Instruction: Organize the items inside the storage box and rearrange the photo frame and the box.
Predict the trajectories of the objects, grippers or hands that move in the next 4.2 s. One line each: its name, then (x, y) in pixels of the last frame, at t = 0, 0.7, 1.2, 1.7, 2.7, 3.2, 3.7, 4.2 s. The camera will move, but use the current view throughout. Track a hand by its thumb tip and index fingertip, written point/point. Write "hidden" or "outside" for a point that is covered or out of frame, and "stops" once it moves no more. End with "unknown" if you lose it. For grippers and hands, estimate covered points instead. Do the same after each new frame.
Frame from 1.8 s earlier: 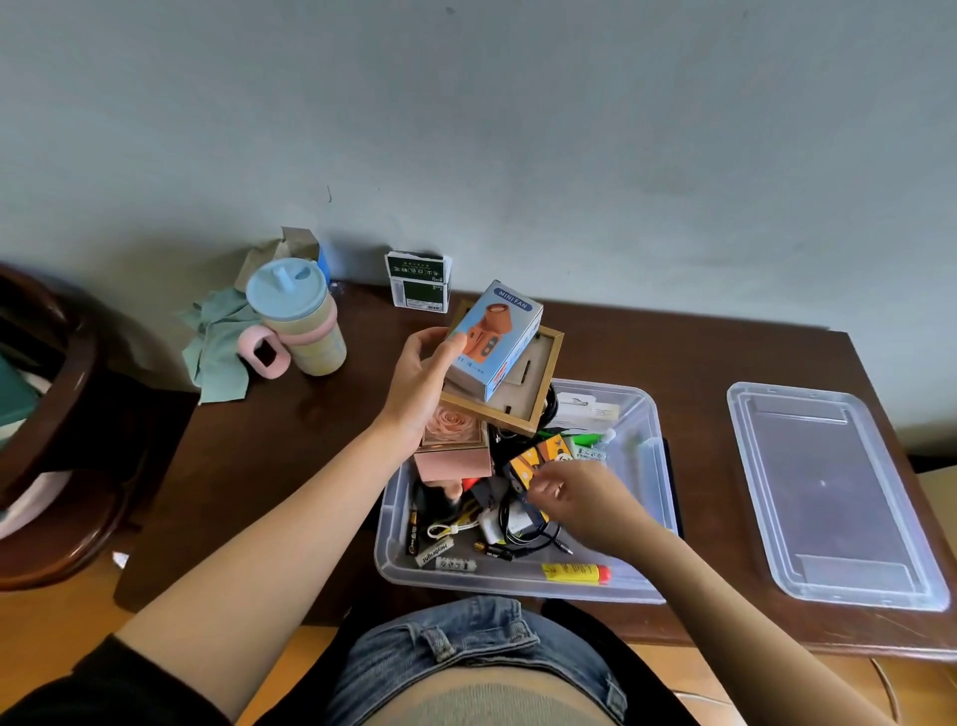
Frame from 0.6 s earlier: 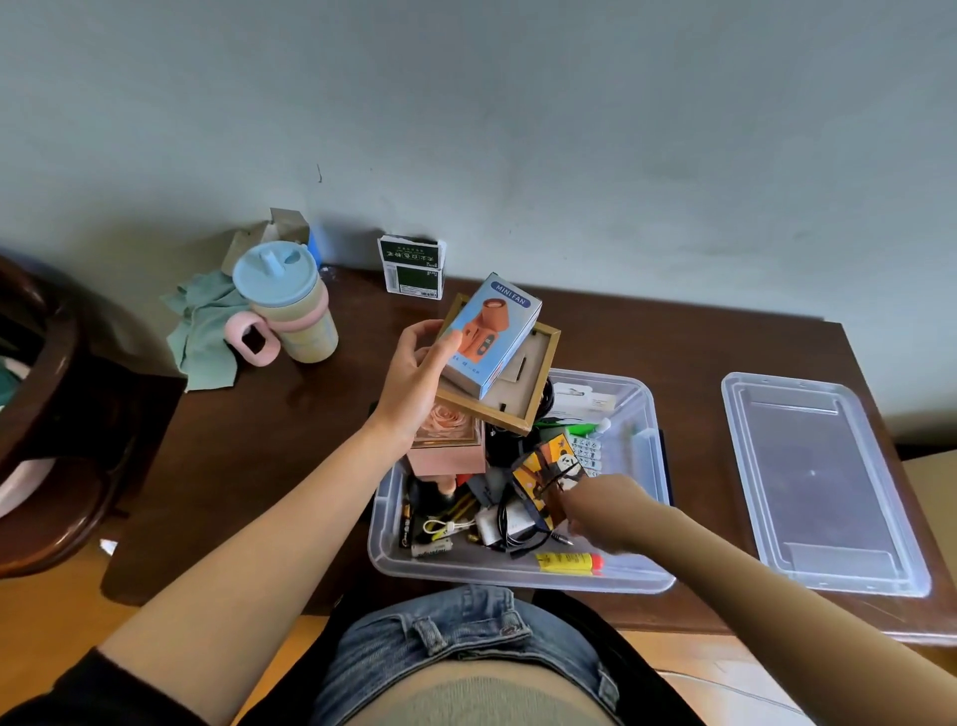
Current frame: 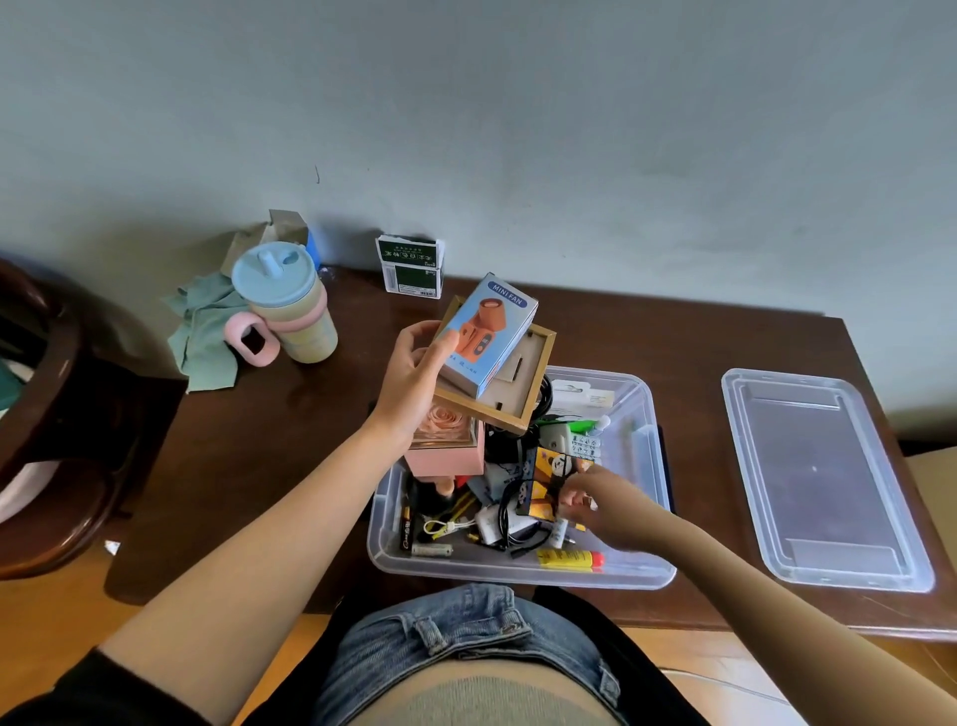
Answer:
white battery: (431, 549) (431, 549) (431, 549) (431, 549) (416, 550) (594, 520) hidden hidden
right hand: (557, 504)/(557, 503) (606, 499)/(597, 509) (605, 512)/(589, 502) (491, 534)/(487, 544) (436, 541)/(459, 545) (596, 519)/(617, 511) (607, 517)/(593, 511) (606, 524)/(594, 518)

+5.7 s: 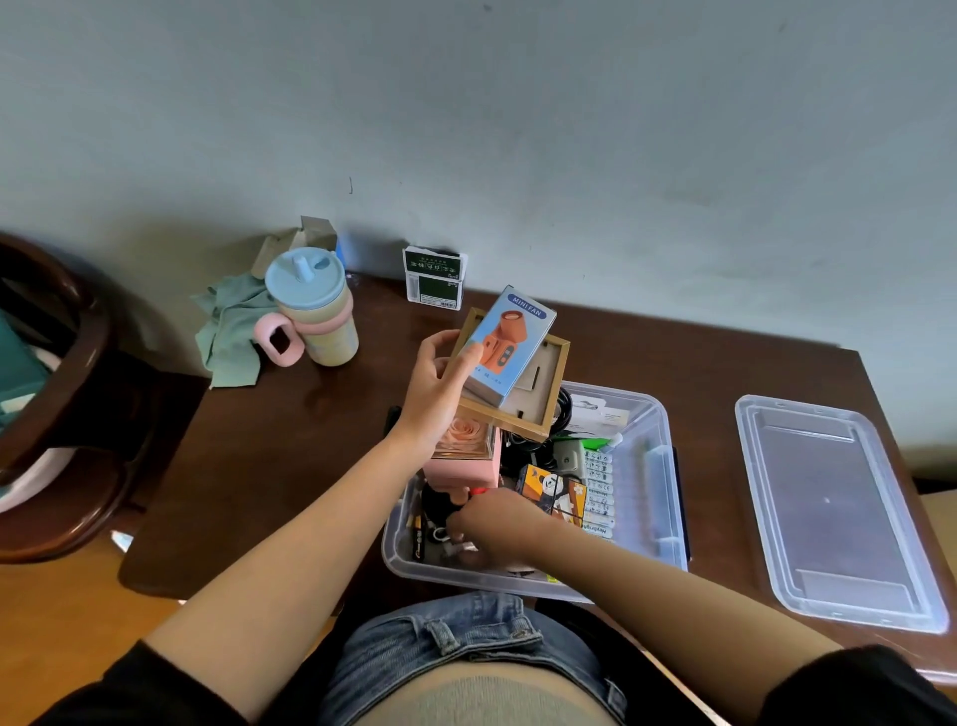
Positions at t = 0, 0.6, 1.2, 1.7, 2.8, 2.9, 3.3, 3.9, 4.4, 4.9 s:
right hand: (462, 541)/(462, 531) (605, 537)/(611, 536) (612, 538)/(599, 527) (608, 559)/(602, 555) (590, 543)/(588, 538) (580, 558)/(590, 543) (603, 540)/(597, 538) (436, 528)/(420, 525) (458, 538)/(465, 535) (425, 542)/(415, 530)

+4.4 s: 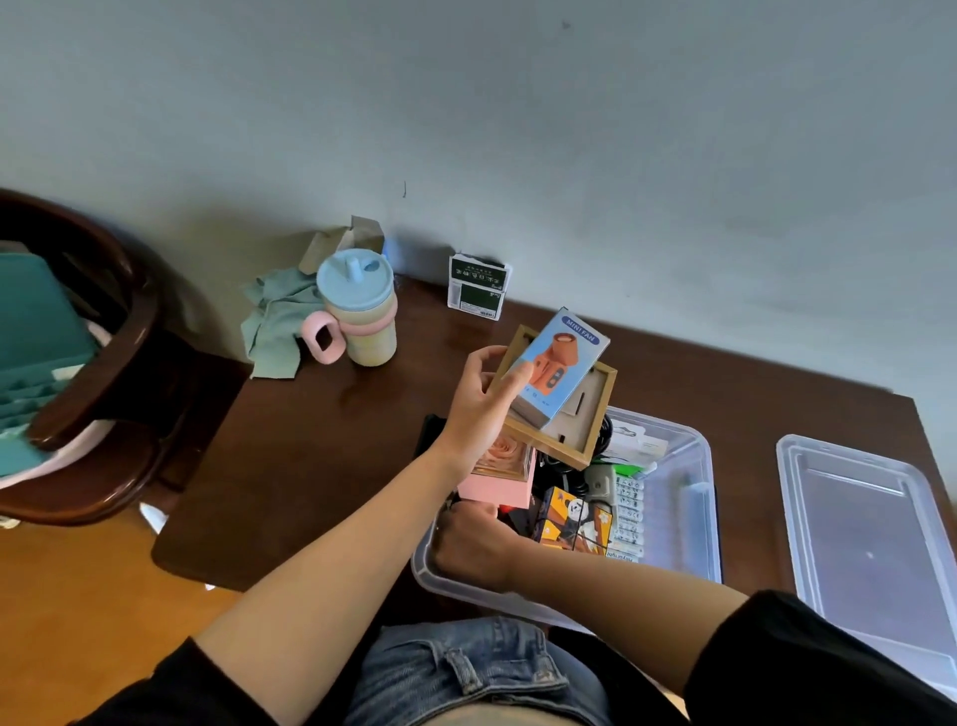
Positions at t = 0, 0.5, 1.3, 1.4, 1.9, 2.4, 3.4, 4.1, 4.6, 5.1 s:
black and orange battery: (447, 549) (448, 547) (616, 604) stops
right hand: (484, 555)/(493, 553) (454, 557)/(445, 544) (636, 607)/(633, 591) (636, 608)/(628, 588) (624, 611)/(608, 589) (636, 594)/(629, 580) (596, 592)/(622, 583) (599, 590)/(595, 565) (596, 512)/(593, 529) (599, 528)/(587, 526)

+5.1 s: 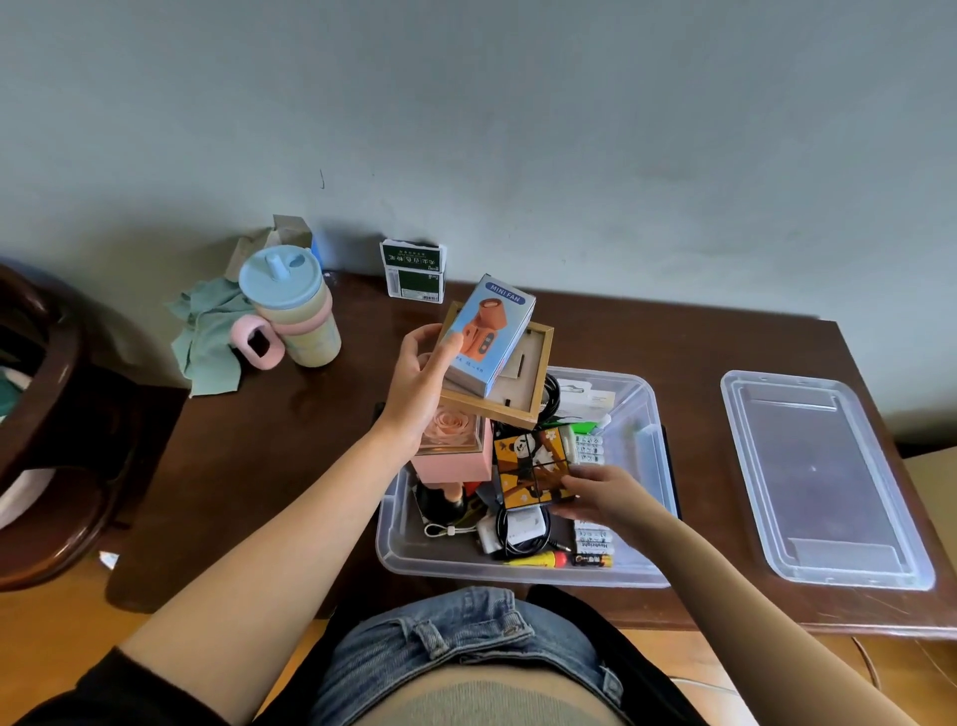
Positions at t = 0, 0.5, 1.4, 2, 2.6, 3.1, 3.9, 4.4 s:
blue mini fan box: (487, 334) (488, 339) (411, 318) (398, 322) (375, 306) (394, 318) (431, 344) (465, 410)
wooden photo frame: (502, 368) (501, 370) (438, 344) (430, 352) (418, 335) (437, 347) (421, 379) (431, 450)
pink rose box: (453, 445) (453, 445) (507, 446) (519, 470) (514, 483) stops
orange cartoon card box: (534, 469) (534, 492) (556, 514) stops
bunch of white batteries: hidden hidden (424, 437) (424, 437) (424, 437) (478, 432) (584, 422) (621, 490)
left hand: (455, 331)/(447, 327) (457, 336)/(449, 331) (372, 325)/(392, 323) (362, 334)/(392, 328) (366, 318)/(384, 307) (363, 330)/(401, 322) (415, 347)/(393, 317) (468, 397)/(422, 362)
right hand: (561, 485)/(549, 485) (562, 491)/(578, 512) (535, 416)/(524, 482) (548, 416)/(573, 424) (409, 420)/(420, 436) (412, 421)/(414, 433) (562, 397)/(562, 418) (584, 464)/(607, 492)

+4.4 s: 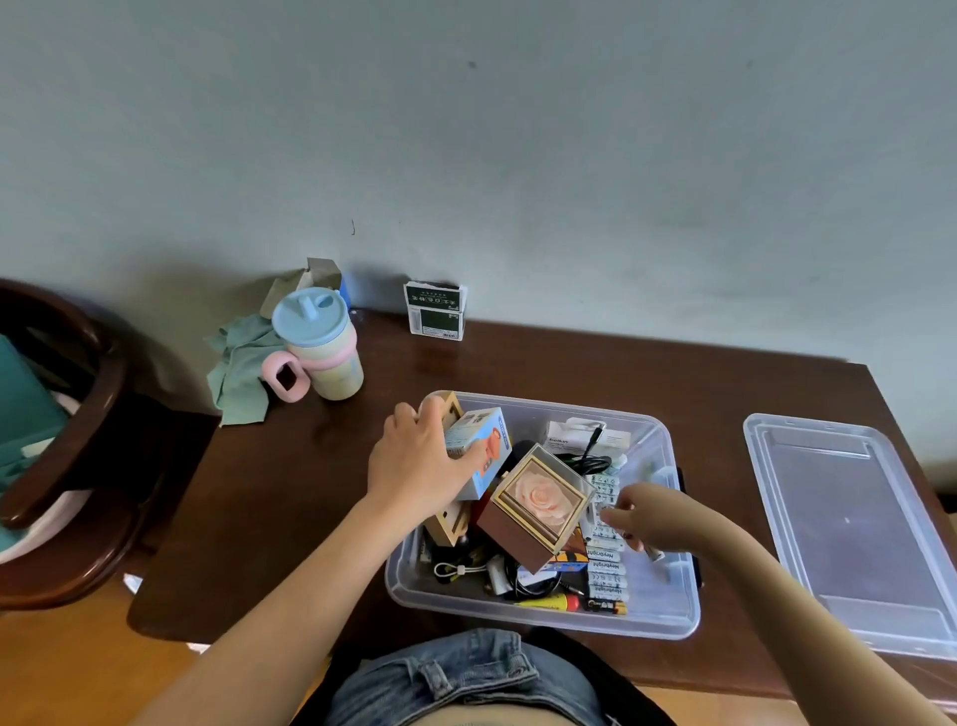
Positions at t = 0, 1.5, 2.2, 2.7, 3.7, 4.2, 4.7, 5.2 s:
wooden photo frame: (444, 486) (426, 449) (426, 449) (426, 449) (441, 478) (456, 515) (496, 542) (496, 542)
bunch of white batteries: (636, 536) (598, 532) (604, 526) (604, 526) (604, 526) (604, 526) hidden hidden
coiled black cable: (582, 461) (591, 466) (590, 455) (579, 456) (560, 465) stops
left hand: (481, 435)/(438, 400) (564, 462)/(580, 472) (551, 472)/(576, 485) (553, 459)/(570, 472) (451, 451)/(434, 400) (485, 498)/(463, 469) (426, 443)/(416, 439) (410, 428)/(412, 439)
right hand: (598, 507)/(621, 538) (598, 511)/(595, 517) (629, 481)/(611, 485) (632, 485)/(613, 479) (550, 428)/(549, 444) (452, 412)/(465, 446) (470, 438)/(467, 451) (460, 472)/(456, 469)

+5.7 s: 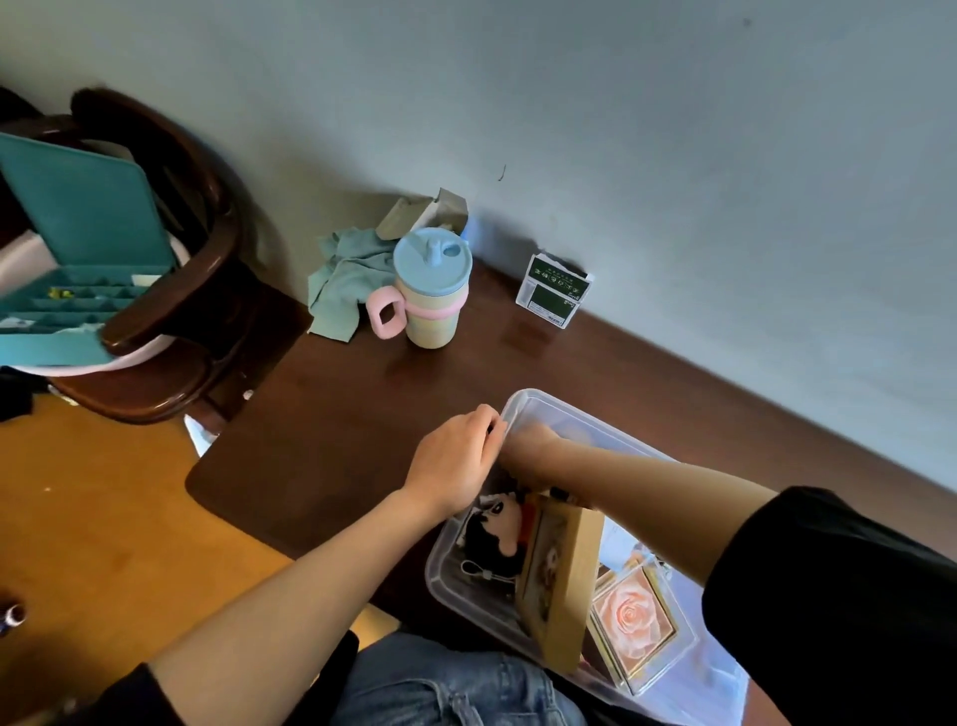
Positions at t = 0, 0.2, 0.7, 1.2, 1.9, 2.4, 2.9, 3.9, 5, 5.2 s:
blue mini fan box: (618, 545) (618, 545) (618, 545) (618, 545) (618, 545) (618, 545) (618, 545) (633, 568) (642, 515) (608, 508)
small bunch of batteries: hidden hidden (556, 435) (726, 556) (666, 552) (661, 553) (656, 553) hidden hidden (688, 562)
coiled black cable: (682, 568) (682, 568) (682, 568) (682, 568) (671, 568) (664, 569) (670, 568) (729, 645) stops
left hand: (500, 421)/(494, 431) (502, 420)/(494, 429) (505, 419)/(499, 416) (691, 514)/(675, 525) (631, 523)/(647, 548) (607, 493)/(630, 535) (608, 493)/(633, 525) (583, 477)/(612, 491) (570, 436)/(562, 413) (566, 449)/(562, 402)
right hand: (511, 465)/(503, 459) (507, 476)/(511, 475) (543, 440)/(534, 435) (718, 537)/(722, 541) (699, 566)/(679, 552) (679, 562)/(667, 555) (701, 557)/(681, 549) (682, 556)/(665, 553) (582, 505)/(569, 507) (536, 497)/(510, 475)

